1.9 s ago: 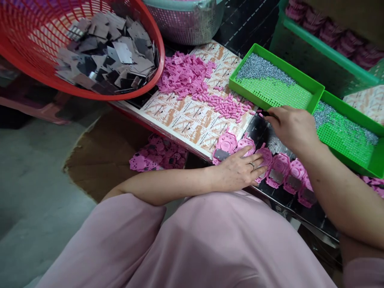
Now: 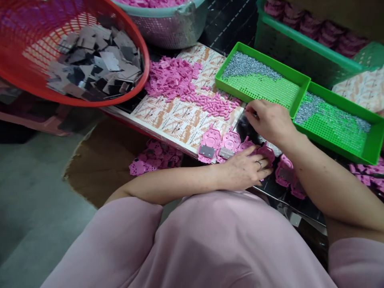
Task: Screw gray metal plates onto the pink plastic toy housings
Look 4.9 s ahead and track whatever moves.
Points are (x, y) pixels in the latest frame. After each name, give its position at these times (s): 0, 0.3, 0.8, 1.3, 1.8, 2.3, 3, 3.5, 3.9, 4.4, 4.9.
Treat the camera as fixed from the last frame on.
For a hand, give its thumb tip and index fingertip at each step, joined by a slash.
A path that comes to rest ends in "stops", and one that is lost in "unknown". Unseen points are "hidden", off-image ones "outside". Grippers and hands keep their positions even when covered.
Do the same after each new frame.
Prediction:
small pink plastic clip: hidden hidden hidden hidden hidden hidden hidden hidden (342, 185) (340, 190) (336, 192)
left hand: (265, 182)/(274, 171) (285, 186)/(298, 180) (277, 182)/(286, 179) (280, 182)/(289, 180) (280, 180)/(287, 179) (295, 193)/(305, 185) (295, 188)/(304, 183) (295, 190)/(303, 184) stops
right hand: (249, 114)/(248, 111) (292, 139)/(292, 137) (282, 149)/(279, 149) (272, 136)/(274, 131) (231, 117)/(233, 120) (311, 152)/(308, 150) (296, 156)/(301, 151) (340, 180)/(352, 169) (358, 193)/(358, 181) (335, 192)/(336, 182) (333, 194)/(338, 190)

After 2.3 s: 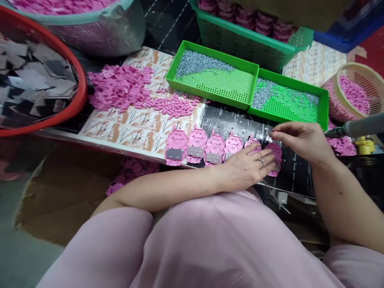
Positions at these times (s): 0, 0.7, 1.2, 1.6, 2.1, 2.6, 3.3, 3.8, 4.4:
small pink plastic clip: hidden hidden hidden (305, 155) (305, 160) (302, 163) (273, 145) (270, 147) (269, 147)
right hand: (270, 132)/(269, 131) (264, 139)/(268, 133) (305, 152)/(313, 139) (317, 158)/(316, 148) (302, 163)/(302, 154) (300, 165)/(305, 160) (282, 152)/(275, 148) (278, 152)/(271, 148) (277, 157)/(271, 147)

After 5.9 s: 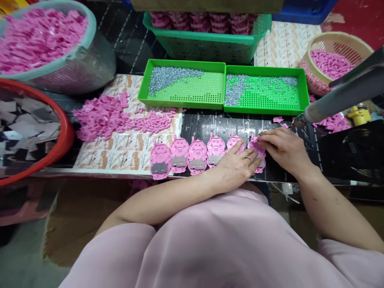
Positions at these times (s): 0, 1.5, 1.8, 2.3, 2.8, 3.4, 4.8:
small pink plastic clip: hidden (295, 142) (288, 142) (280, 146) (235, 139) (234, 140) hidden
left hand: (255, 166)/(261, 158) (277, 133)/(283, 128) (258, 131)/(262, 129) (238, 139)/(243, 133) (226, 152)/(227, 148) (229, 162)/(232, 162) (216, 170)/(219, 160)
right hand: (259, 142)/(256, 139) (296, 146)/(296, 138) (288, 143)/(285, 136) (283, 151)/(283, 145) (240, 142)/(239, 142) (238, 144)/(235, 142) (221, 146)/(217, 142)

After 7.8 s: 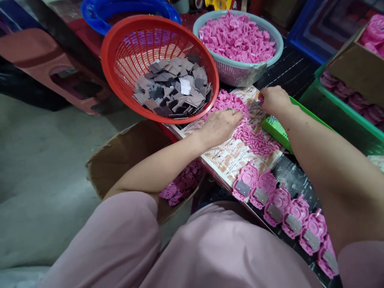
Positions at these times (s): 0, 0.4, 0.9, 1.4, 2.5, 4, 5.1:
small pink plastic clip: hidden (260, 124) (287, 185) (317, 204) (283, 189) hidden hidden
left hand: (235, 122)/(239, 119) (232, 137)/(236, 135) (277, 184)/(279, 183) (323, 212)/(305, 206) (281, 208)/(277, 205) (223, 126)/(226, 124) (255, 170)/(262, 163)

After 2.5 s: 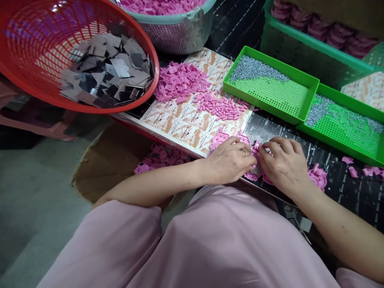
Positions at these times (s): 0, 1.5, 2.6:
left hand: (255, 163)/(253, 162) (181, 102)/(187, 100) (223, 136)/(229, 127)
right hand: (261, 153)/(260, 149) (253, 146)/(253, 143) (244, 142)/(245, 141)

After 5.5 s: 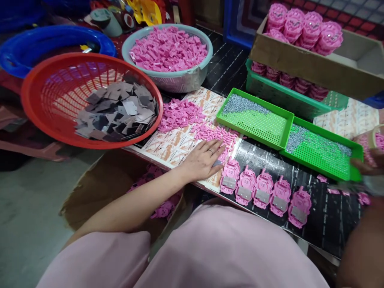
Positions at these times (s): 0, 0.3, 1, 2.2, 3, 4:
gray electric screwdriver: hidden (346, 118) (305, 79) (285, 90) (245, 120) hidden

